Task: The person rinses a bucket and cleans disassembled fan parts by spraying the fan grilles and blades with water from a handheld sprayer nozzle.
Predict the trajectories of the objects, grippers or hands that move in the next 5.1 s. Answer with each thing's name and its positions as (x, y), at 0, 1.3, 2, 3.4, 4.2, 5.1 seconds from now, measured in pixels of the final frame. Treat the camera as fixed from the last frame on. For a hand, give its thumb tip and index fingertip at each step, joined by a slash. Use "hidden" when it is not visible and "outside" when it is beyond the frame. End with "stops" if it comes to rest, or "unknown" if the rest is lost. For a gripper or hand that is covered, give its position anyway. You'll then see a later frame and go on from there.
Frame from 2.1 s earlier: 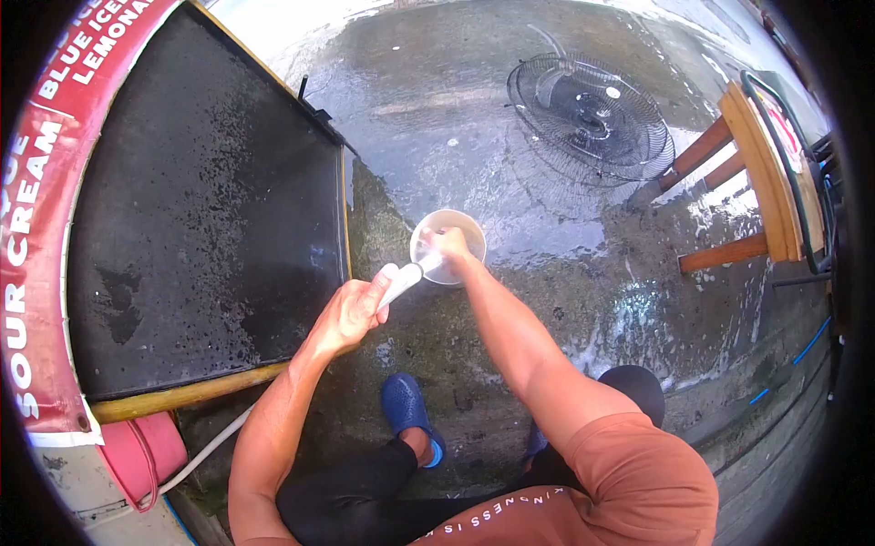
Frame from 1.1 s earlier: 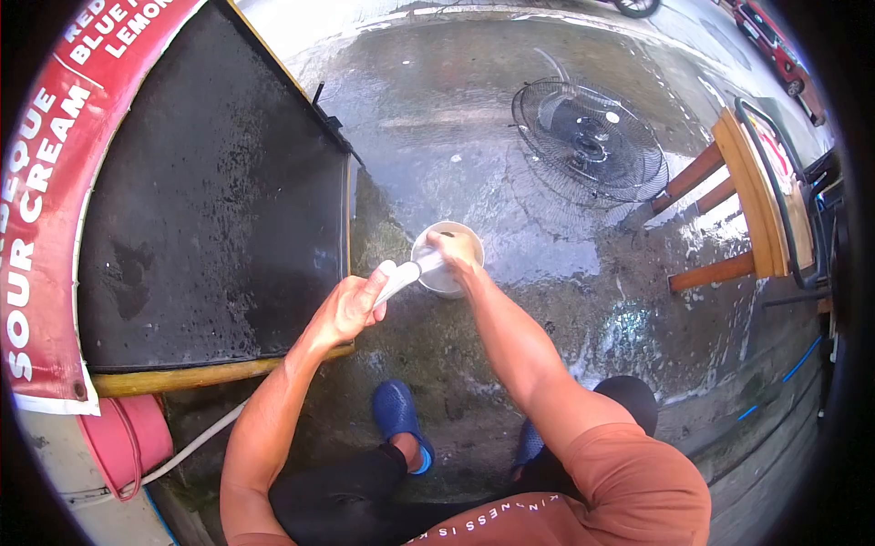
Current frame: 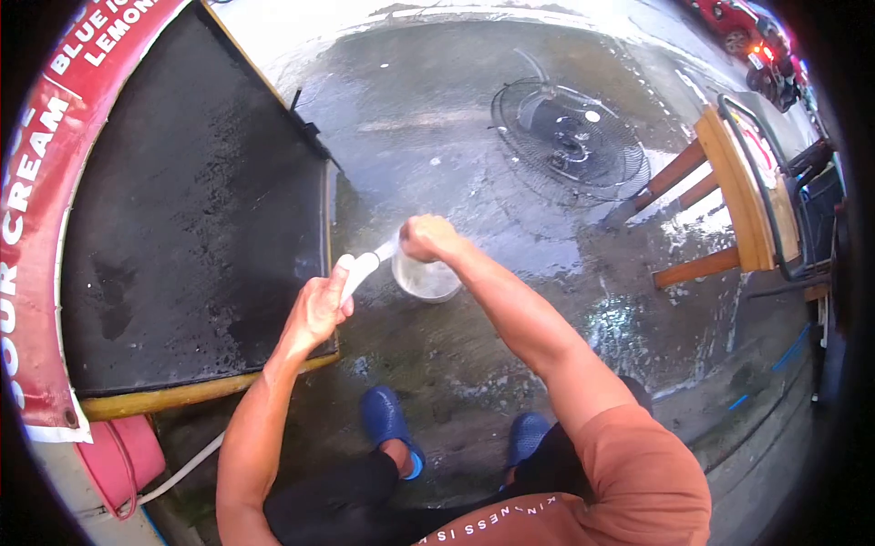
white sprayer nozzle with hose: (355, 274) (329, 263) (359, 284) (362, 285) (363, 287) (373, 295)
small white plastic bucket: (428, 266) (477, 228) (417, 264) (434, 267) stops
left hand: (344, 260)/(341, 316) (310, 243)/(323, 306) (348, 266)/(345, 319) (349, 263)/(351, 319) (340, 270)/(354, 308) (360, 231)/(354, 246)
right hand: (408, 241)/(411, 241) (509, 191)/(509, 202) (453, 293)/(449, 291) (408, 219)/(410, 221) (351, 293)/(357, 301) (360, 297)/(365, 300)

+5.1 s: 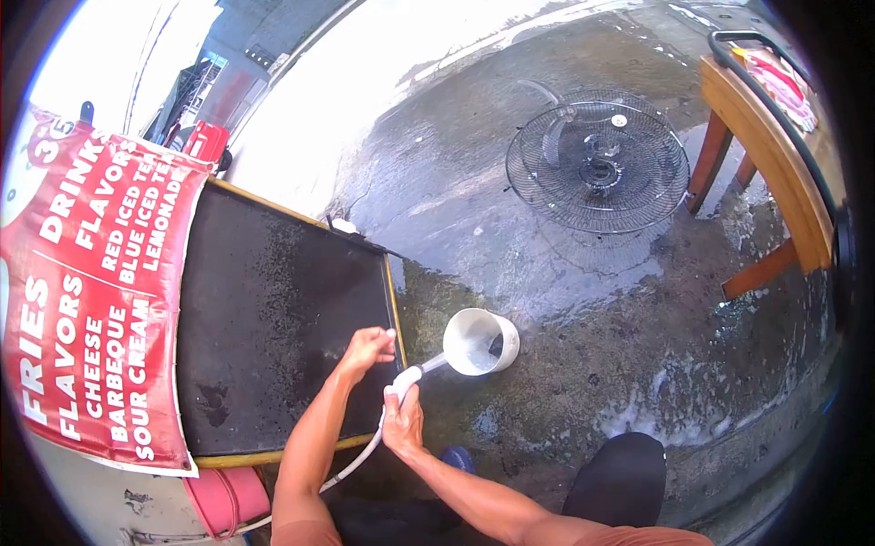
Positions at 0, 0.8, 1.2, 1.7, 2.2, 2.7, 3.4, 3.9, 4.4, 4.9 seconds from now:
white sprayer nozzle with hose: (403, 385) (376, 400) (382, 393) (382, 395) (384, 389) (380, 388) (377, 395) (338, 401) (333, 383) (322, 393)
small white plastic bucket: (481, 341) (481, 341) (481, 341) (481, 341) (481, 341) (481, 341) (481, 341) (481, 341) (481, 341) (631, 331)
left hand: (393, 332)/(392, 344) (405, 297)/(406, 308) (410, 302)/(403, 308) (411, 299)/(401, 307) (421, 310)/(417, 309) (404, 304)/(410, 308) (251, 506)/(254, 506) (350, 427)/(331, 401) (346, 394)/(344, 398) (338, 400)/(336, 402)
right hand: (390, 390)/(400, 388) (364, 407)/(369, 404) (373, 400)/(374, 396) (372, 400)/(374, 398) (373, 396)/(375, 395) (366, 395)/(379, 400) (369, 392)/(370, 393) (321, 412)/(344, 406) (486, 375)/(479, 356) (635, 378)/(633, 369)

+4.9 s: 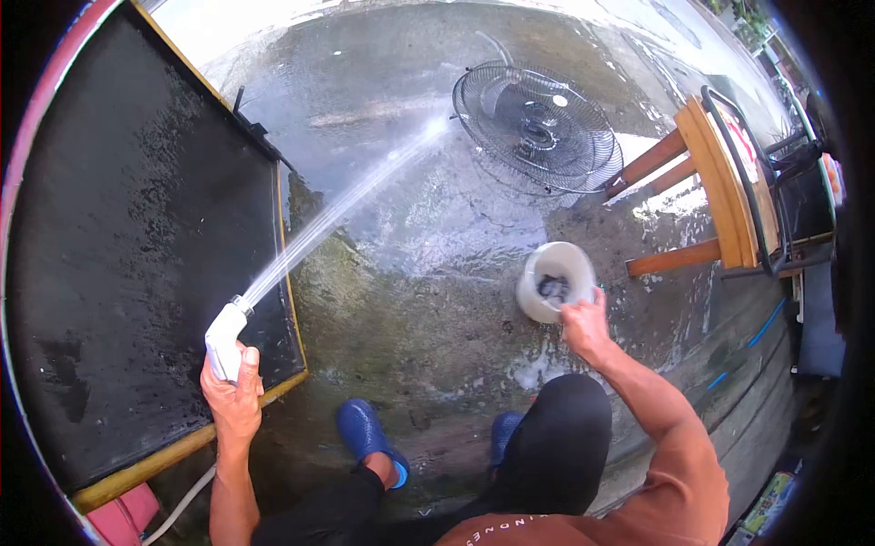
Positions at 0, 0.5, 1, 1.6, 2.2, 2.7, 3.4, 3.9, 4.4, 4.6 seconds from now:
white sprayer nozzle with hose: (224, 340) (218, 341) (167, 370) (231, 349) (237, 348) (226, 352) (280, 343) (280, 348) (278, 347) (274, 335)
small white plastic bucket: (556, 283) (634, 302) stops
black wire fan grille with center ring: (536, 128) (536, 128) (531, 118) (395, 192) (400, 206) stops
left hand: (252, 350)/(244, 352) (250, 351)/(243, 356) (203, 377)/(200, 381) (259, 364)/(252, 346) (266, 364)/(250, 360) (254, 365)/(247, 368) (308, 352)/(300, 353) (313, 362)/(283, 331) (309, 356)/(293, 367) (303, 345)/(288, 361)
right hand: (569, 326)/(566, 318) (554, 188)/(557, 176) (550, 170)/(545, 167) (465, 258)/(464, 255) (412, 151)/(403, 159) (402, 160)/(392, 162) (351, 210)/(350, 218) (349, 219)/(344, 225) (360, 212)/(355, 218) (355, 205)/(351, 207)

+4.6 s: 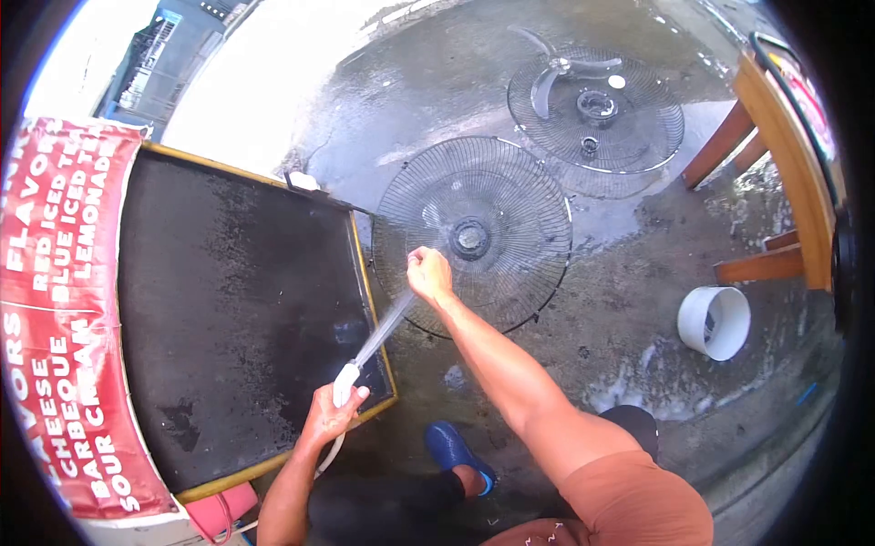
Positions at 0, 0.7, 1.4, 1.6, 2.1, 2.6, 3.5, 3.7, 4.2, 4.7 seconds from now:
white sprayer nozzle with hose: (344, 384) (306, 414) (271, 424) (255, 402) (262, 348) (213, 476) (323, 530) (319, 489) (297, 485) (331, 492)
left hand: (367, 391)/(358, 402) (316, 417)/(318, 414) (271, 422)/(277, 439) (259, 401)/(257, 415) (264, 391)/(232, 319) (220, 458)/(243, 427) (407, 289)/(415, 309) (415, 287)/(416, 301) (387, 240)/(390, 252) (380, 249)/(379, 263)
right hand: (413, 257)/(412, 257) (344, 259)/(346, 250) (477, 163)/(468, 168) (356, 203)/(359, 208) (210, 358)/(267, 365) (184, 480)/(228, 485) outside/(315, 524) (303, 503)/(314, 495) (286, 497)/(303, 494) (318, 508)/(336, 497)

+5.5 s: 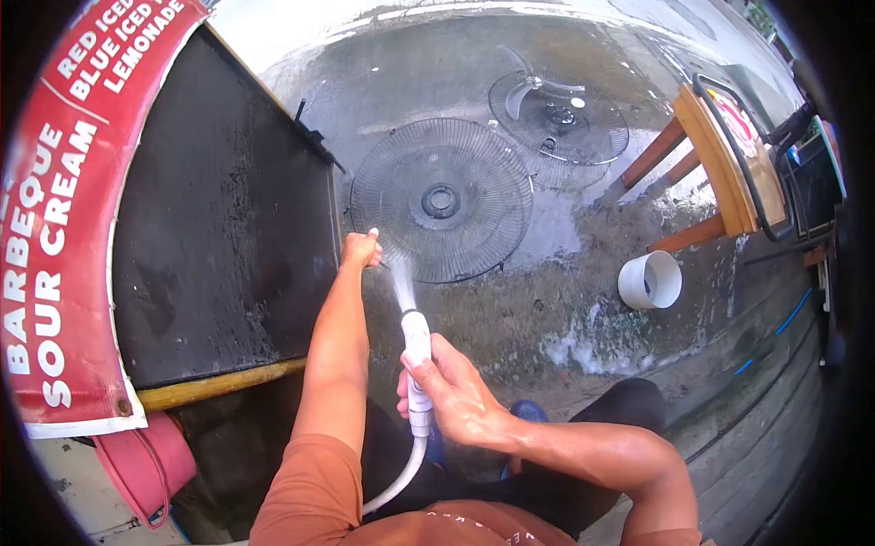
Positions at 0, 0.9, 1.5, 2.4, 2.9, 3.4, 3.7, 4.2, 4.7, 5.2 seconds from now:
white sprayer nozzle with hose: (417, 352) (433, 371) (454, 391) (454, 392) (424, 383) (391, 371) (391, 315) (361, 293) (407, 299) (370, 299)
left hand: (376, 230)/(380, 246) (438, 215)/(438, 233) (486, 213)/(486, 227) (497, 213)/(503, 211) (468, 187)/(474, 191) (395, 217)/(395, 221) (371, 274)/(385, 287) (329, 269)/(347, 323) (382, 273)/(376, 331) (351, 282)/(347, 320)
right hand: (409, 355)/(409, 371) (416, 390)/(420, 382) (428, 413)/(440, 401) (429, 415)/(437, 398) (396, 416)/(405, 395) (375, 395)/(378, 384) (368, 331)/(369, 328) (392, 271)/(376, 318) (437, 242)/(430, 255) (405, 267)/(397, 271)

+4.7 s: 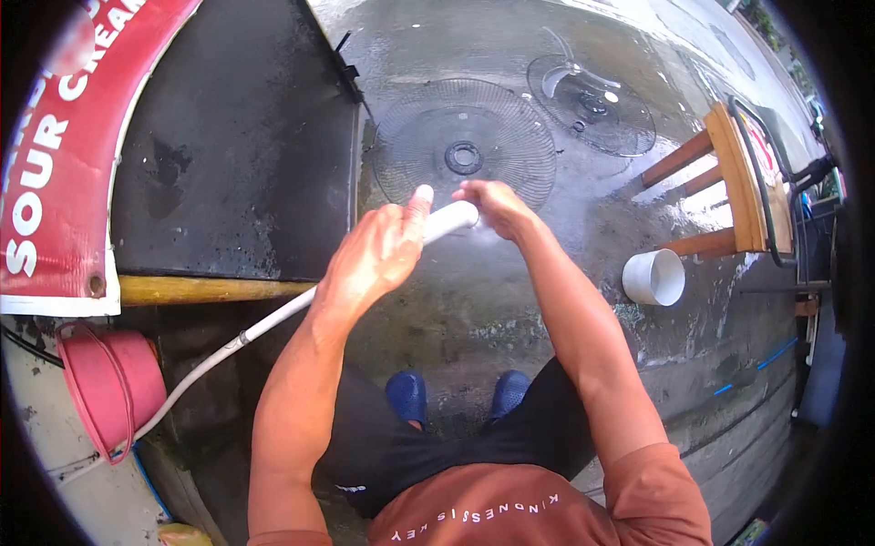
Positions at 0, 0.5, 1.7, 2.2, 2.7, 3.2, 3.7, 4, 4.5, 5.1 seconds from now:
white sprayer nozzle with hose: (443, 221) (400, 219) (427, 190) (417, 199) (442, 213) (443, 207) (417, 180) (401, 178) (390, 165) (332, 142)
black wire fan grille with center ring: (463, 157) (463, 157) (463, 157) (463, 157) (463, 157) (463, 157) (465, 152) (465, 153) (464, 154) (456, 134)
left hand: (426, 186)/(400, 254) (385, 195)/(367, 240) (398, 160)/(403, 214) (410, 182)/(381, 240) (441, 208)/(390, 253) (447, 199)/(398, 246) (414, 173)/(384, 223) (396, 168)/(360, 220) (382, 154)/(368, 210) (312, 147)/(324, 175)
right hand: (465, 186)/(455, 199) (427, 206)/(418, 210) (411, 202)/(408, 202) (415, 242)/(417, 265) (471, 163)/(460, 168) (480, 239)/(480, 231) (473, 229)/(471, 225) (469, 226)/(470, 225) (464, 226)/(466, 225) (464, 172)/(461, 172)

